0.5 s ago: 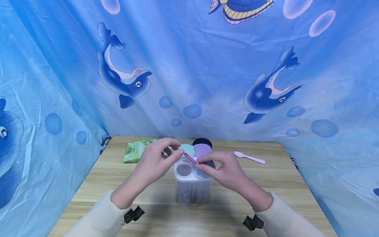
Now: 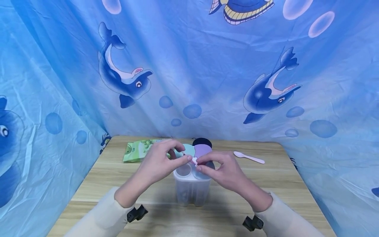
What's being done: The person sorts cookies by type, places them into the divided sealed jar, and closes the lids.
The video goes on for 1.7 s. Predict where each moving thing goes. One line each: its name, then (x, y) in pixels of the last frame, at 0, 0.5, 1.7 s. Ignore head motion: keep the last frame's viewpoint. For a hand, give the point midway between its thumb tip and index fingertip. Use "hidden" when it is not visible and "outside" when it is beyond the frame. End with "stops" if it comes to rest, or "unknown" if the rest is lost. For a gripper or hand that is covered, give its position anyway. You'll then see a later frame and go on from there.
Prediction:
pink jar lid: (189, 162) (185, 166) (183, 168)
left hand: (185, 156) (179, 166) (175, 157)
right hand: (193, 167) (202, 168) (205, 159)

